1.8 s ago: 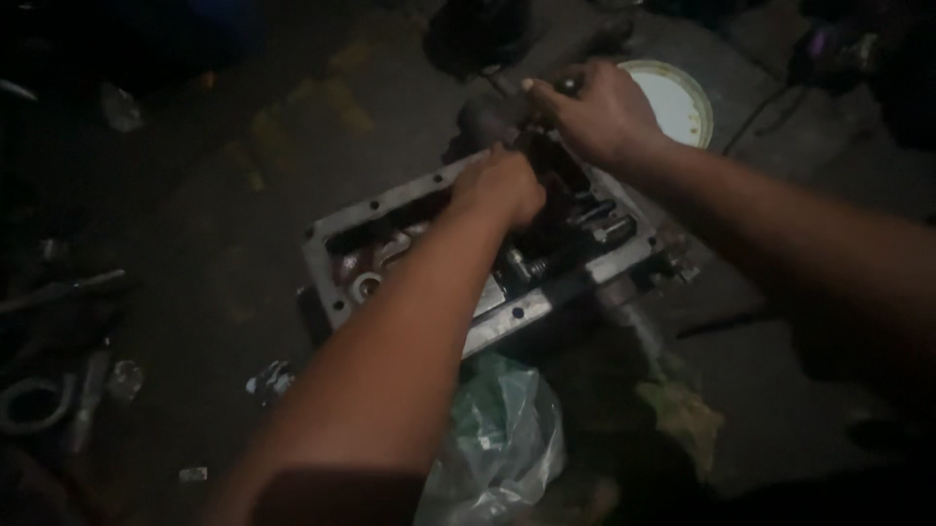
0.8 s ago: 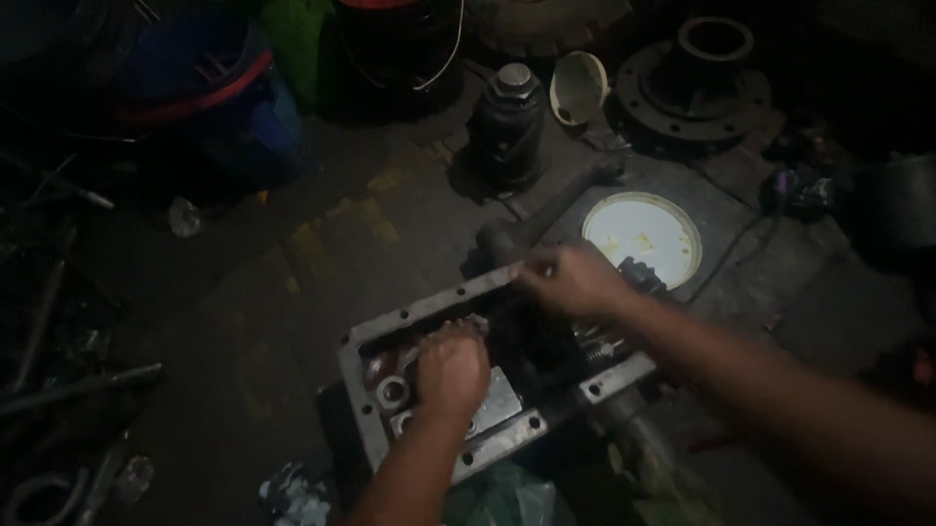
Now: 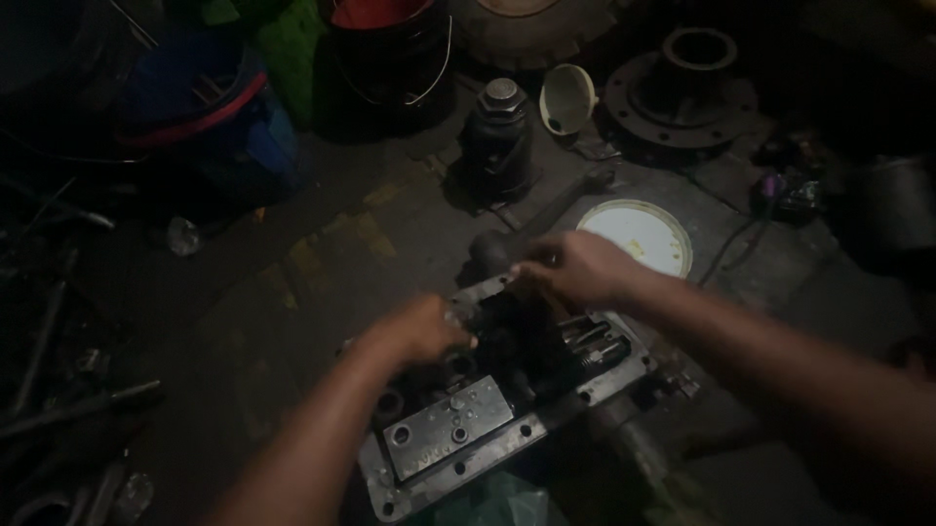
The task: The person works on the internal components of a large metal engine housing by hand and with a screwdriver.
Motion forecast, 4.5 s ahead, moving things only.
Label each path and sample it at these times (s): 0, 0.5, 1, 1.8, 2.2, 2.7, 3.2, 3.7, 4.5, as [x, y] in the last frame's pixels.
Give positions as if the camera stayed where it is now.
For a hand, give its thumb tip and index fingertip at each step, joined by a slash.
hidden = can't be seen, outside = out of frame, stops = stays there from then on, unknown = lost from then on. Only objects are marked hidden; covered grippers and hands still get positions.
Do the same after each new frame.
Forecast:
green-handled screwdriver: [550, 259] [509, 287] [523, 284] [535, 273] [528, 274] [536, 287] [535, 277] [533, 267] [524, 267]
small dark greasy rag: [458, 316] [434, 315] [430, 316] [431, 331] [468, 331] [490, 312] [490, 296] [461, 348] [437, 358]
left hand: [473, 347]/[463, 335] [450, 302]/[434, 320] [453, 326]/[434, 357] [439, 329]/[428, 353] [464, 350]/[454, 353] [493, 331]/[489, 328] [486, 311]/[481, 305] [436, 355]/[439, 359] [421, 379]/[419, 375]
right hand: [516, 274]/[523, 265] [503, 293]/[504, 270] [510, 301]/[522, 307] [508, 292]/[521, 278] [499, 294]/[510, 291] [501, 299]/[509, 282] [504, 305]/[491, 263] [495, 293]/[495, 271] [495, 299]/[492, 277]

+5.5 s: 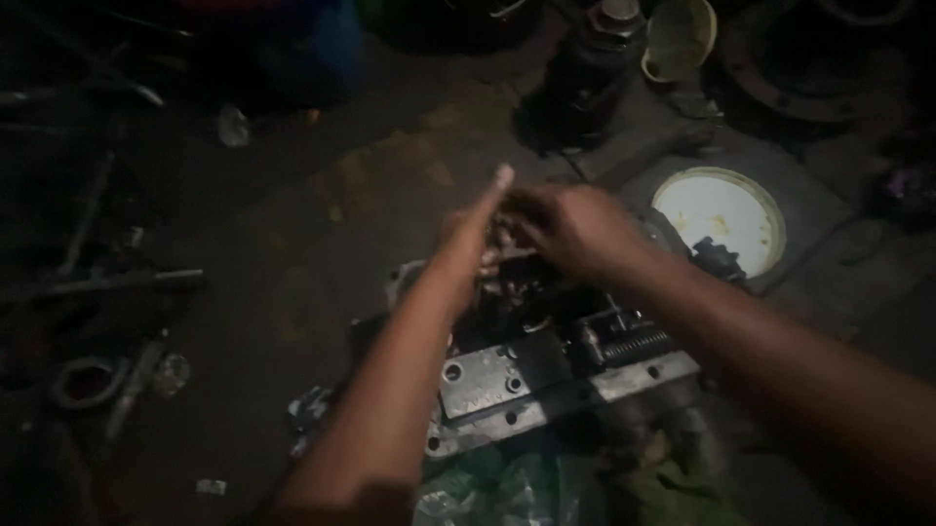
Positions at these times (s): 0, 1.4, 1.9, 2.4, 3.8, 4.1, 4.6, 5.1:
green-handled screwdriver: [515, 209] [476, 264] [490, 276] [494, 275] [469, 281] stops
left hand: [492, 171]/[507, 213] [481, 276]/[464, 277] [489, 292]/[473, 284] [494, 289]/[475, 285] [467, 291]/[457, 290] [466, 293]/[457, 284] [474, 294]/[468, 279] [471, 294]/[460, 289]
right hand: [506, 221]/[501, 183] [517, 313]/[525, 309] [528, 301]/[535, 294] [581, 285]/[583, 274] [514, 292]/[517, 292] [517, 285]/[520, 285] [515, 295]/[521, 283] [517, 300]/[516, 291]

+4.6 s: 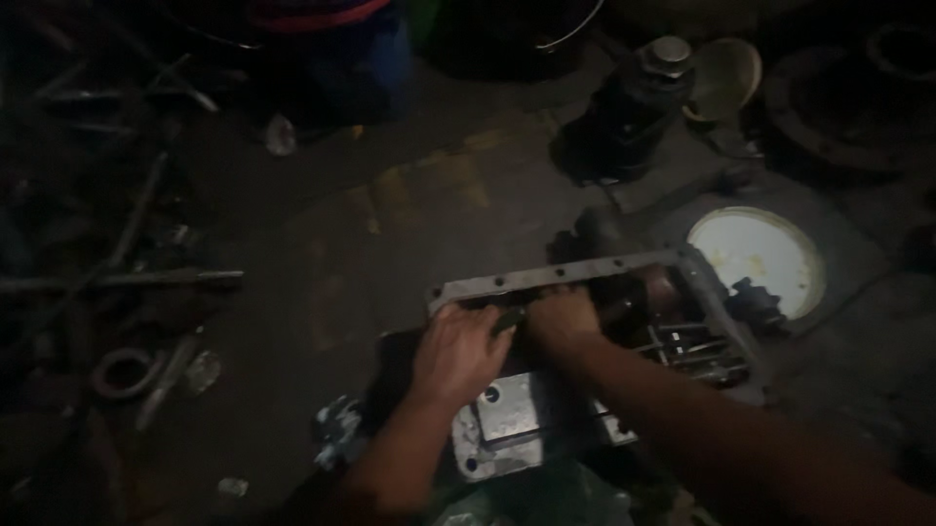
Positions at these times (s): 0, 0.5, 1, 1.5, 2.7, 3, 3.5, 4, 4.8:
green-handled screwdriver: [507, 319] [503, 316] [494, 312] [489, 320] [479, 308] [476, 306] [470, 296] [475, 301] [496, 334]
small dark greasy rag: hidden hidden hidden [548, 289] [563, 252] [502, 282] [499, 390] [492, 387] [572, 389]
left hand: [506, 329]/[498, 312] [502, 328]/[490, 323] [496, 320]/[483, 307] [491, 330]/[477, 330] [482, 312]/[465, 298] [477, 311]/[461, 295] [475, 303]/[455, 285] [481, 308]/[460, 293] [494, 345]/[480, 320]
right hand: [539, 330]/[545, 319] [543, 337]/[542, 327] [494, 349]/[506, 345] [537, 301]/[554, 301] [564, 293]/[563, 271] [516, 303]/[498, 285] [515, 406]/[511, 389] [502, 424]/[489, 396] [573, 397]/[572, 381]

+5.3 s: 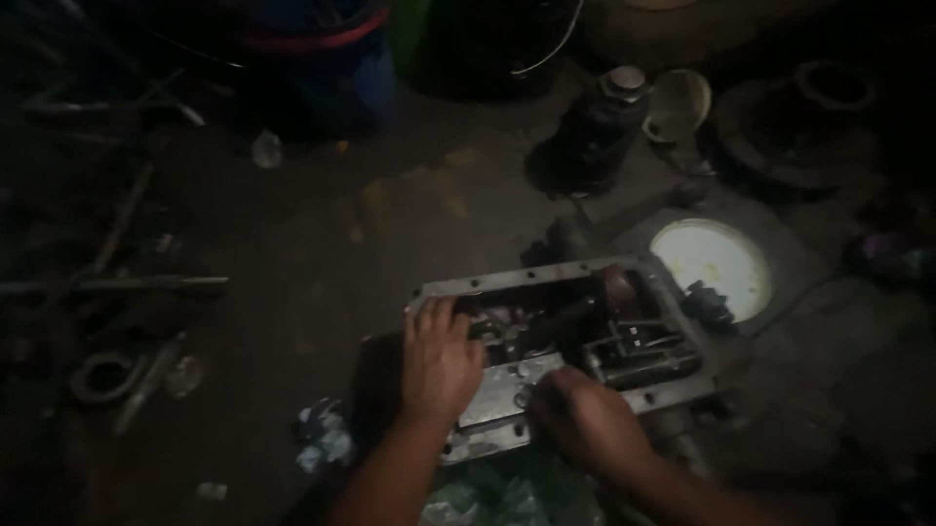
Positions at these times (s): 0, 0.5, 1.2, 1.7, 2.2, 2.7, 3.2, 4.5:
green-handled screwdriver: [475, 330] [473, 331] [471, 330] [474, 323] [479, 321] [489, 312] [501, 322] [556, 327]
small dark greasy rag: [543, 399] [516, 411] [507, 387] [496, 386] [507, 382] [513, 377] [521, 381] [669, 280]
left hand: [472, 339]/[460, 321] [471, 337]/[457, 319] [471, 339]/[458, 325] [475, 335]/[457, 313] [480, 334]/[464, 310] [496, 322]/[478, 313] [504, 333]/[481, 311] [556, 338]/[542, 325]
right hand: [532, 406]/[543, 403] [532, 434]/[519, 407] [514, 409]/[516, 397] [502, 409]/[508, 395] [518, 392]/[510, 370] [508, 382]/[513, 367] [525, 403]/[520, 384] [668, 285]/[663, 284]

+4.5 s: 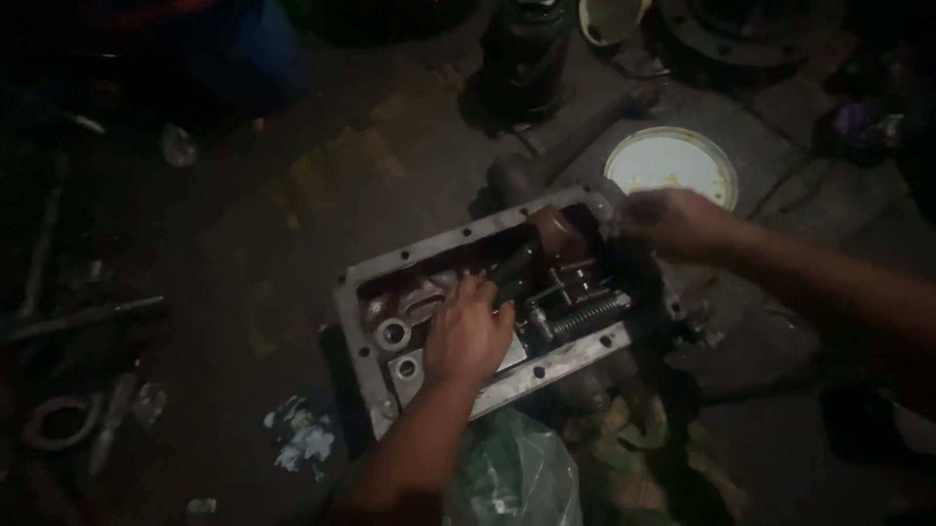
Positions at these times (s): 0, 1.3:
small dark greasy rag: [620, 219] [574, 294]
right hand: [618, 226]/[616, 224] [592, 317]/[576, 291]

